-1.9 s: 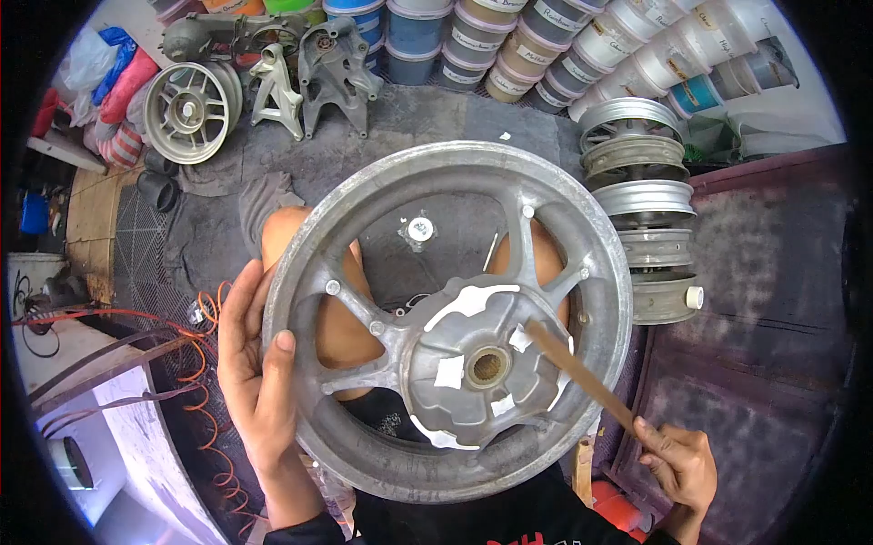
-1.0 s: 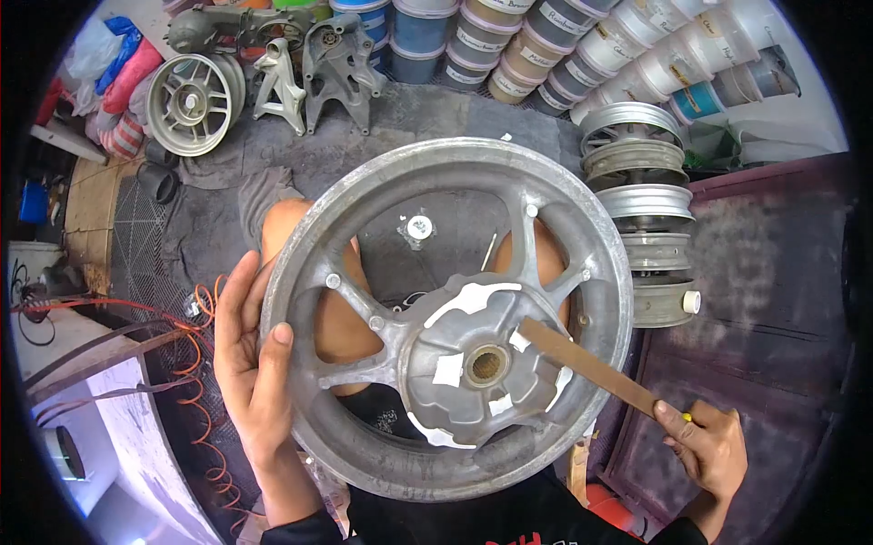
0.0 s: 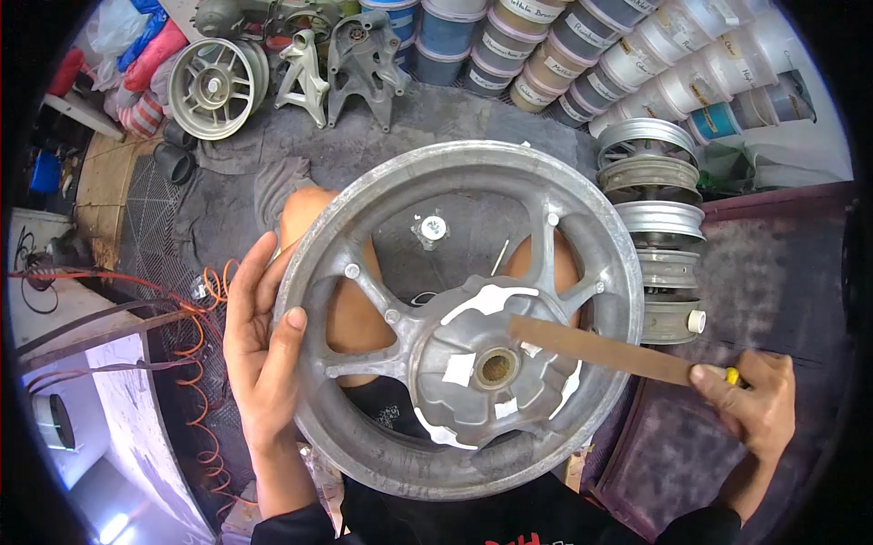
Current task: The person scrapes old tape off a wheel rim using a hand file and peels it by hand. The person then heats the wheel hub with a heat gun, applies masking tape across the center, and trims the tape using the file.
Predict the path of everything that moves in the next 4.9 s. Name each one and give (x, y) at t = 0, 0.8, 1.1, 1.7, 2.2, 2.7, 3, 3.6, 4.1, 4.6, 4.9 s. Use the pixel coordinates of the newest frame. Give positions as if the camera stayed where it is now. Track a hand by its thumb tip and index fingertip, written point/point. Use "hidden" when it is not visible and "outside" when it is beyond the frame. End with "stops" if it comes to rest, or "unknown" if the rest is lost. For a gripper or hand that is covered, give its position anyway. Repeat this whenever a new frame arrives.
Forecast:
gray alloy wheel rim with taped hub: (458, 320) (456, 316) (455, 315) (452, 314) (459, 320) (465, 344) (473, 352) (496, 344) (479, 324) (475, 320) (469, 319)
flat metal hand file: (625, 357) (636, 332) (640, 334) (641, 350) (633, 351) (649, 163) (666, 210) (630, 400) (599, 373) (601, 384) (616, 373)
left hand: (302, 311)/(268, 237) (301, 307)/(267, 233) (303, 306)/(268, 232) (300, 307)/(264, 233) (301, 331)/(260, 260) (342, 426)/(271, 376) (298, 360)/(236, 254) (481, 173)/(524, 98) (331, 273)/(312, 170) (322, 270)/(306, 170) (325, 271)/(298, 171)
right hand: (702, 398)/(694, 378) (719, 356)/(709, 304) (727, 351)/(715, 300) (707, 378)/(704, 330) (700, 388)/(700, 341) (683, 235)/(666, 257) (690, 286)/(674, 306) (626, 470)/(611, 462) (636, 437)/(637, 403) (648, 451)/(646, 411) (656, 448)/(657, 408)

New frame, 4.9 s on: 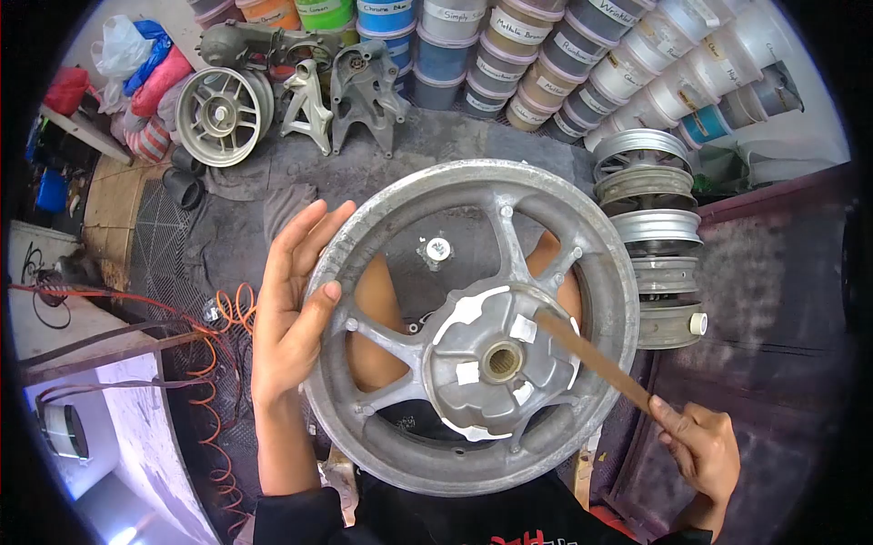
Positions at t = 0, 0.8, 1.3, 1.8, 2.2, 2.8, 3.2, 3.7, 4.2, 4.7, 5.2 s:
gray alloy wheel rim with taped hub: (471, 327) (468, 327) (466, 329) (457, 328) (457, 326) (457, 325) (451, 327) (451, 328) (457, 323) (461, 329) (465, 335)
flat metal hand file: (611, 373) (604, 362) (613, 345) (630, 320) (634, 305) (620, 300) (621, 308) (642, 298) (598, 358) (610, 417) (590, 413)
right hand: (656, 442)/(652, 402) (679, 406)/(660, 377) (689, 381)/(676, 343) (700, 336)/(700, 293) (709, 314)/(703, 266) (704, 294)/(691, 244) (701, 316)/(693, 261) (727, 312)/(710, 267) (650, 408)/(637, 370) (662, 424)/(657, 420) (659, 430)/(639, 416)

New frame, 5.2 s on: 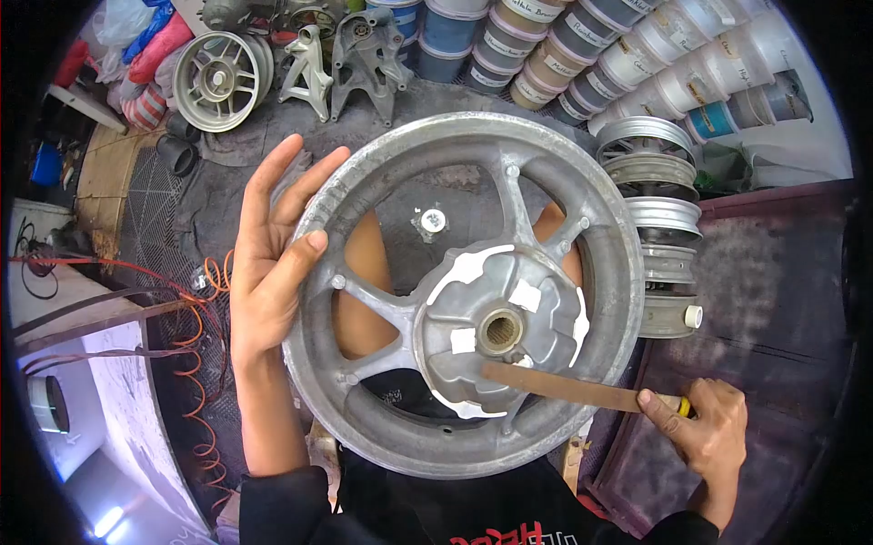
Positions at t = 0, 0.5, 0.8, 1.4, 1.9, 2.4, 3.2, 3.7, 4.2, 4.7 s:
flat metal hand file: (589, 394) (594, 392) (599, 380) (608, 357) (599, 369) (625, 355) (621, 326) (621, 310) (620, 316) (616, 306)
right hand: (661, 416)/(642, 400) (665, 400)/(647, 389) (670, 382)/(663, 378) (679, 350)/(657, 345) (672, 358)/(655, 348) (700, 323)/(687, 302) (677, 297)/(688, 247) (674, 279)/(683, 239) (670, 276)/(675, 239) (668, 272)/(672, 234)

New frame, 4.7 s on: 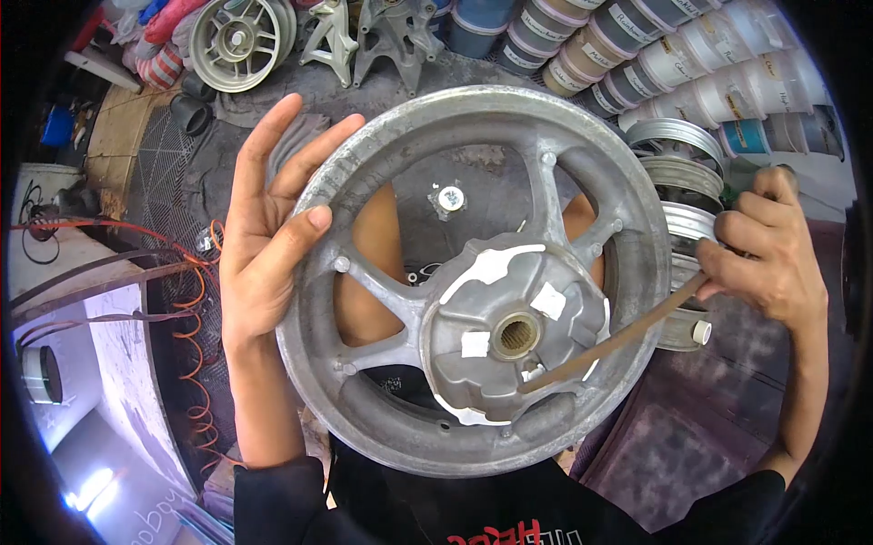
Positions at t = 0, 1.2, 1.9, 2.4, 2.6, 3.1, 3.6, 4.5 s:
flat metal hand file: (641, 326) (640, 366) (704, 355) (676, 362) (675, 358) (674, 358) (691, 340) (700, 329)
left hand: (330, 205)/(295, 95) (365, 288)/(330, 183) (511, 390)/(551, 317) (504, 387)/(544, 318) (509, 391)/(539, 314) (503, 393)/(537, 322) (536, 424)/(558, 346) (370, 358)/(356, 342)
right hand: (700, 299)/(711, 260) (696, 370)/(717, 313) (714, 384)/(712, 355) (676, 388)/(671, 360) (673, 384)/(665, 358) (671, 385)/(661, 359) (681, 376)/(662, 355) (693, 378)/(668, 372)

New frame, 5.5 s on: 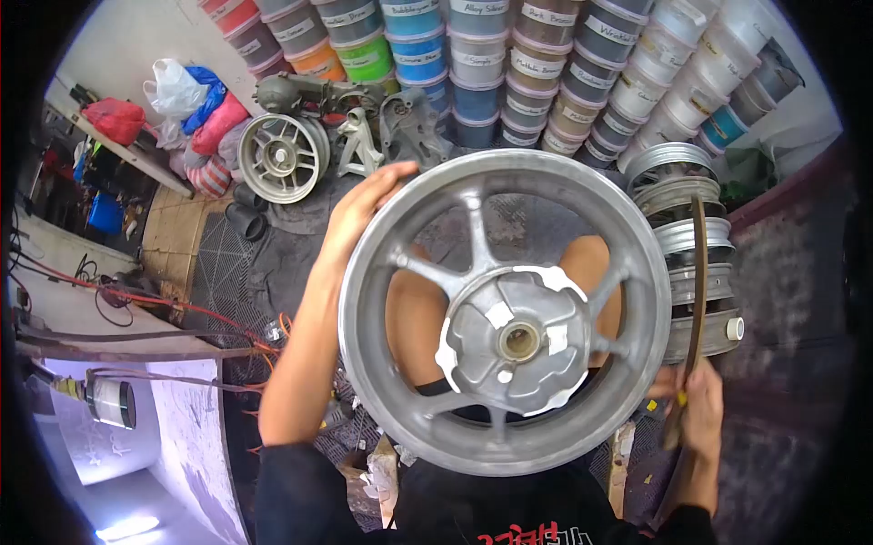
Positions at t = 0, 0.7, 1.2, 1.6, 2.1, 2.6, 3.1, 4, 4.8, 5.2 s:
flat metal hand file: (700, 307) (641, 325) (597, 309) (598, 306) (603, 275) (590, 257) (576, 262) (599, 264) (638, 355) (635, 350)
left hand: (389, 165)/(410, 165) (359, 200)/(380, 201) (345, 320)/(359, 303) (373, 328)/(377, 306) (384, 330)/(383, 307) (381, 327)/(381, 305) (381, 325)/(381, 304) (378, 327)/(380, 306) (370, 326)/(371, 302) (367, 330)/(362, 301)
right hand: (700, 363)/(677, 382) (678, 361)/(673, 328) (671, 318)/(631, 302) (679, 304)/(639, 286) (675, 263)/(631, 228) (654, 228)/(610, 206) (634, 230)/(592, 217) (667, 257)/(635, 216) (685, 347)/(671, 314) (681, 351)/(668, 316)

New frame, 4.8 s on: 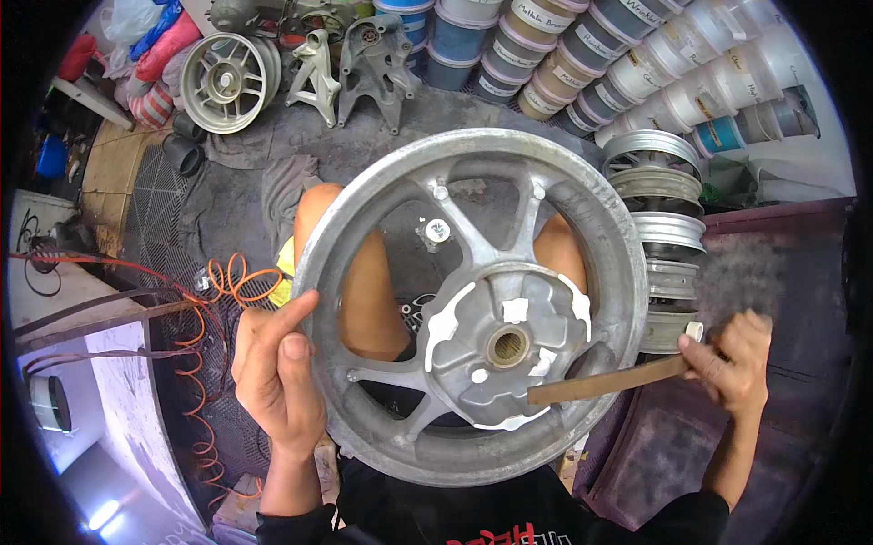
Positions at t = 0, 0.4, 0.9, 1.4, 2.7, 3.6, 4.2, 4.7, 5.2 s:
gray alloy wheel rim with taped hub: (469, 308) (485, 309) (486, 304) (486, 302) (485, 299) (486, 294) (475, 287) (495, 294) (511, 317)
flat metal hand file: (630, 377) (624, 368) (616, 369) (611, 366) (618, 339) (632, 299) (626, 275) (671, 263) (655, 165)
left hand: (298, 332)/(299, 293) (293, 339)/(286, 290) (285, 338)/(294, 319) (284, 336)/(296, 315) (312, 353)/(323, 343) (313, 346)/(324, 339) (309, 349)/(319, 337) (374, 377)/(375, 359) (321, 400)/(330, 390)
right hand: (680, 378)/(678, 343) (671, 376)/(669, 340) (663, 367)/(657, 338) (661, 359)/(648, 335) (673, 325)/(651, 302) (681, 280)/(654, 267) (668, 251)/(643, 235) (708, 233)/(693, 216) (679, 214)/(659, 228)

